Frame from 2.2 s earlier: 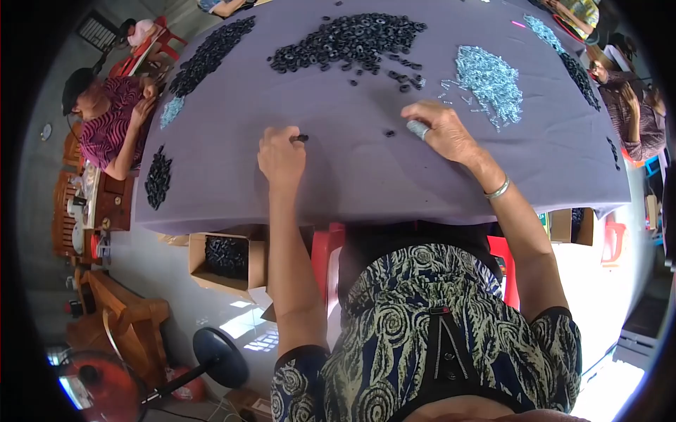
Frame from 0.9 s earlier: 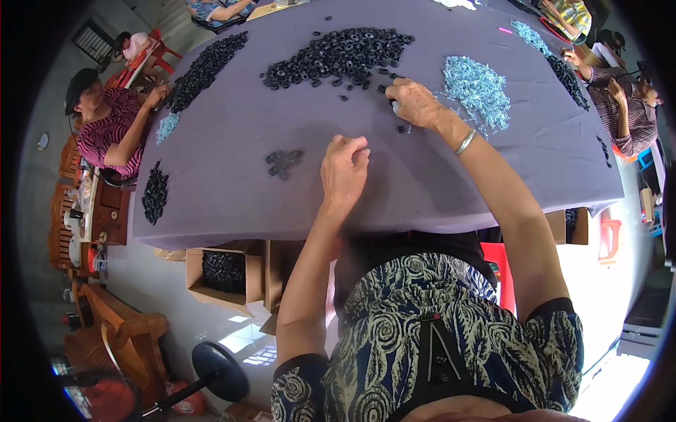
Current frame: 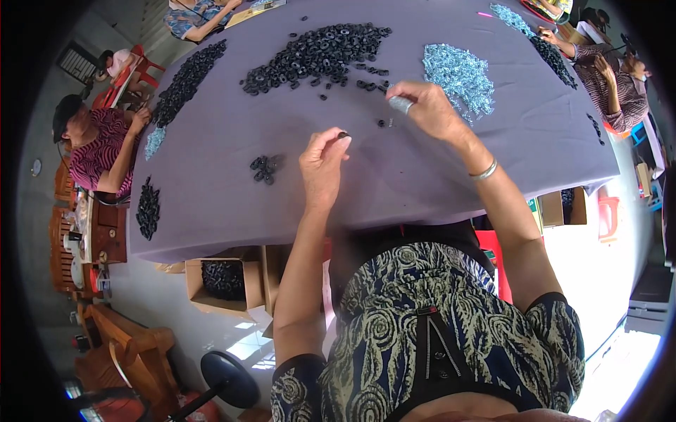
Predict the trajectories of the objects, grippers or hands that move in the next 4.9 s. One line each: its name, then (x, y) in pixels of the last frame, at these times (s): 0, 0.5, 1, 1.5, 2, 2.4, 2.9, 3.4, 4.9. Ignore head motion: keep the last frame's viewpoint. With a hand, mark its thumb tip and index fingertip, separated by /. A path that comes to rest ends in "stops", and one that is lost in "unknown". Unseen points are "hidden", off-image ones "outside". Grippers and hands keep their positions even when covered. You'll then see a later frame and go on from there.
small black plastic ring: (343, 135) (354, 142) (356, 142) (355, 141) (357, 140) (357, 139) (354, 140) (349, 137) (361, 140)
left hand: (346, 139)/(344, 131) (355, 145)/(355, 138) (359, 148)/(357, 139) (355, 146)/(356, 137) (358, 147)/(357, 139) (360, 147)/(358, 138) (355, 144)/(355, 135) (350, 141)/(349, 132) (363, 146)/(361, 137)
right hand: (395, 102)/(389, 98) (387, 124)/(380, 119) (372, 122)/(368, 120) (406, 131)/(404, 130) (398, 121)/(394, 120) (372, 123)/(371, 122) (363, 137)/(354, 133) (410, 124)/(404, 119) (366, 134)/(362, 132)

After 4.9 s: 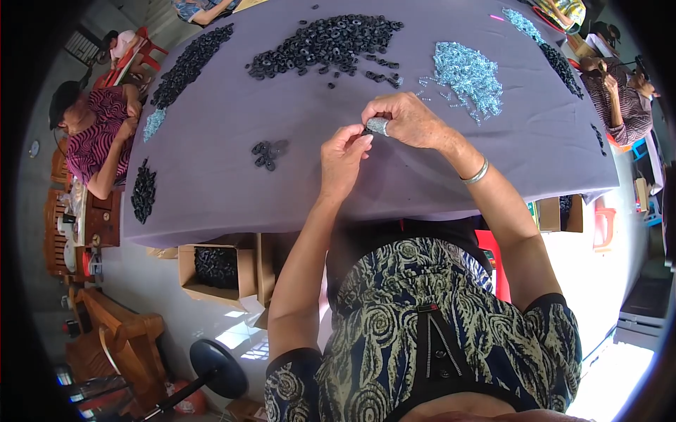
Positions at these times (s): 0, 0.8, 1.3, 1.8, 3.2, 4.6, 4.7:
left hand: (369, 136)/(367, 128) (365, 138)/(365, 131) (363, 134)/(361, 124) (380, 134)/(381, 126) (352, 143)/(353, 135) (347, 136)/(349, 131) (353, 132)/(355, 124)
right hand: (374, 125)/(369, 123) (369, 127)/(365, 126) (371, 100)/(380, 133) (381, 115)/(383, 135) (394, 90)/(387, 85) (382, 98)/(377, 81) (388, 112)/(380, 95)

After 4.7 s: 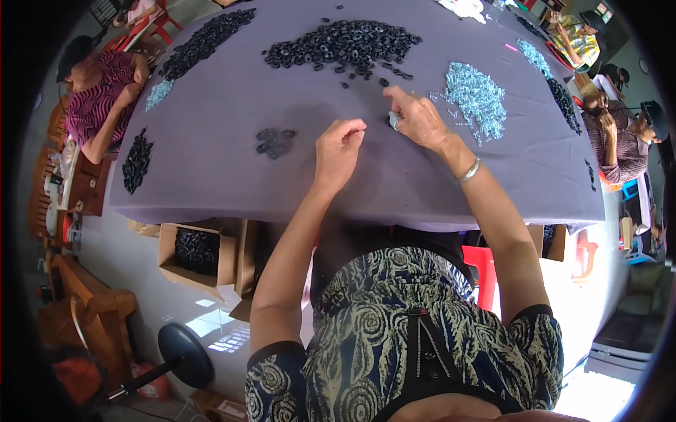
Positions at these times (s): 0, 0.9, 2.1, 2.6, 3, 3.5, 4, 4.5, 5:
small black plastic ring: hidden (377, 123) (371, 129) (380, 135) (379, 134) (372, 134) stops
left hand: (361, 134)/(363, 126) (363, 137)/(362, 121) (373, 135)/(375, 123) (377, 136)/(376, 128) (380, 139)/(379, 127) (374, 139)/(375, 131) stops
right hand: (396, 121)/(390, 103) (382, 127)/(377, 118) (396, 140)/(390, 135) (389, 143)/(392, 134) (394, 144)/(391, 135) (441, 112)/(437, 102) (414, 126)/(404, 117) (425, 99)/(418, 94) (408, 99)/(401, 95)

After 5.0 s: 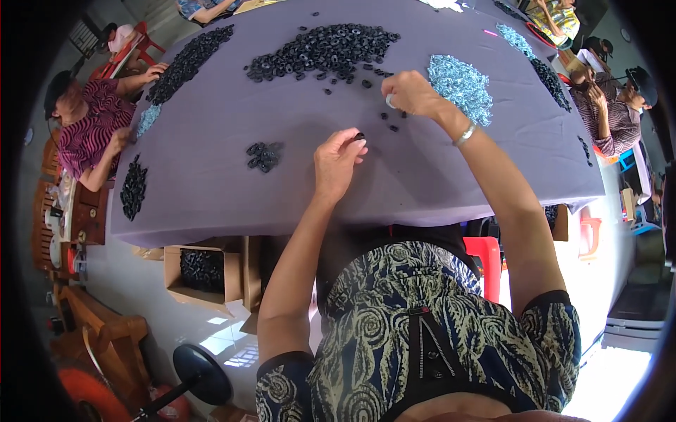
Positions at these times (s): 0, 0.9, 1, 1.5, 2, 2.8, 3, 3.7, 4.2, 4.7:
right hand: (392, 96)/(385, 93) (367, 135)/(356, 128) (369, 135)/(358, 128) (425, 106)/(420, 97) (409, 123)/(401, 113) (413, 124)/(406, 115) (407, 122)/(404, 116) (393, 121)/(390, 119) (375, 132)/(372, 131) (373, 132)/(370, 131)

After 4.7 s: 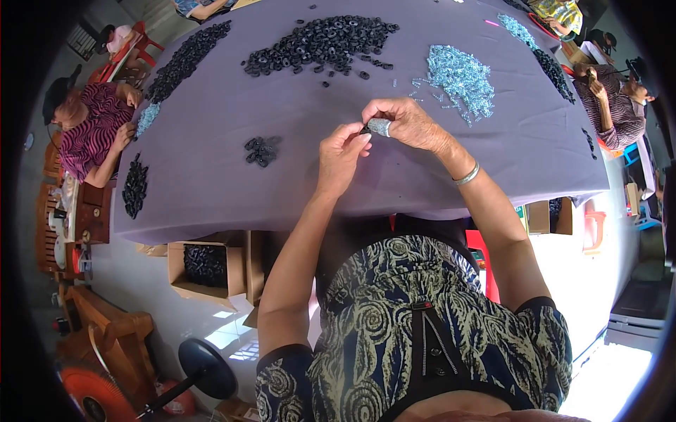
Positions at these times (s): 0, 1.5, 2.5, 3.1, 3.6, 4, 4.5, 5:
small black plastic ring: (365, 130) (365, 128) (303, 119) hidden hidden hidden hidden hidden
small pile of black rings: (261, 151) (261, 151) (261, 151) (274, 137) (259, 139) (253, 152) stops
left hand: (367, 135)/(366, 125) (368, 135)/(367, 122) (303, 127)/(300, 114) (289, 131)/(271, 118) (274, 129)/(260, 120) (355, 136)/(350, 122) (360, 140)/(358, 129) (358, 142)/(355, 131)
right hand: (371, 125)/(367, 123) (363, 110)/(376, 135) (406, 110)/(421, 122) (437, 114)/(446, 123) (424, 114)/(424, 115) (417, 78)/(408, 70) (402, 95)/(392, 90) (383, 83)/(378, 81)

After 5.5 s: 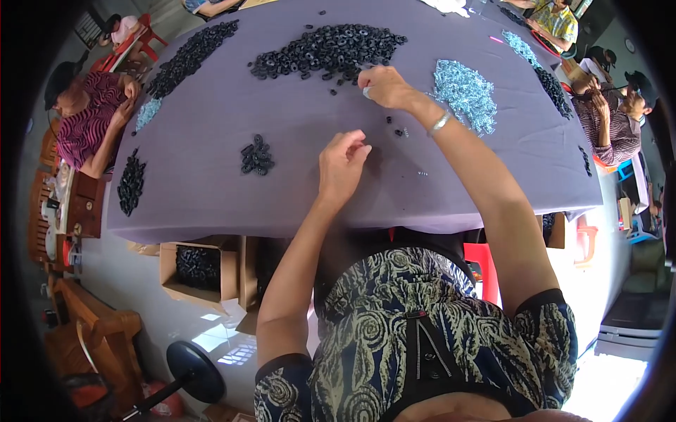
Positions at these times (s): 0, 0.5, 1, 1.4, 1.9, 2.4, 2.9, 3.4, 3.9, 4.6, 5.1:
small black plastic ring: hidden (363, 133) (367, 138) (371, 142) (370, 140) (338, 130) (365, 137) (366, 139) (357, 134) (364, 136) (363, 138)
left hand: (366, 148)/(363, 137) (368, 141)/(363, 127) (369, 145)/(369, 134) (374, 149)/(373, 139) (369, 147)/(367, 138) (341, 134)/(339, 127) (368, 144)/(366, 134) (369, 146)/(367, 135) (360, 138)/(359, 129) (367, 142)/(366, 133) (365, 143)/(365, 135)
right hand: (369, 89)/(363, 87) (376, 131)/(366, 123) (425, 181)/(415, 172) (406, 133)/(401, 127) (394, 118)/(389, 111) (367, 150)/(360, 146) (374, 127)/(369, 122) (382, 140)/(369, 132) (431, 108)/(425, 100) (394, 128)/(388, 123) (410, 125)/(403, 117)

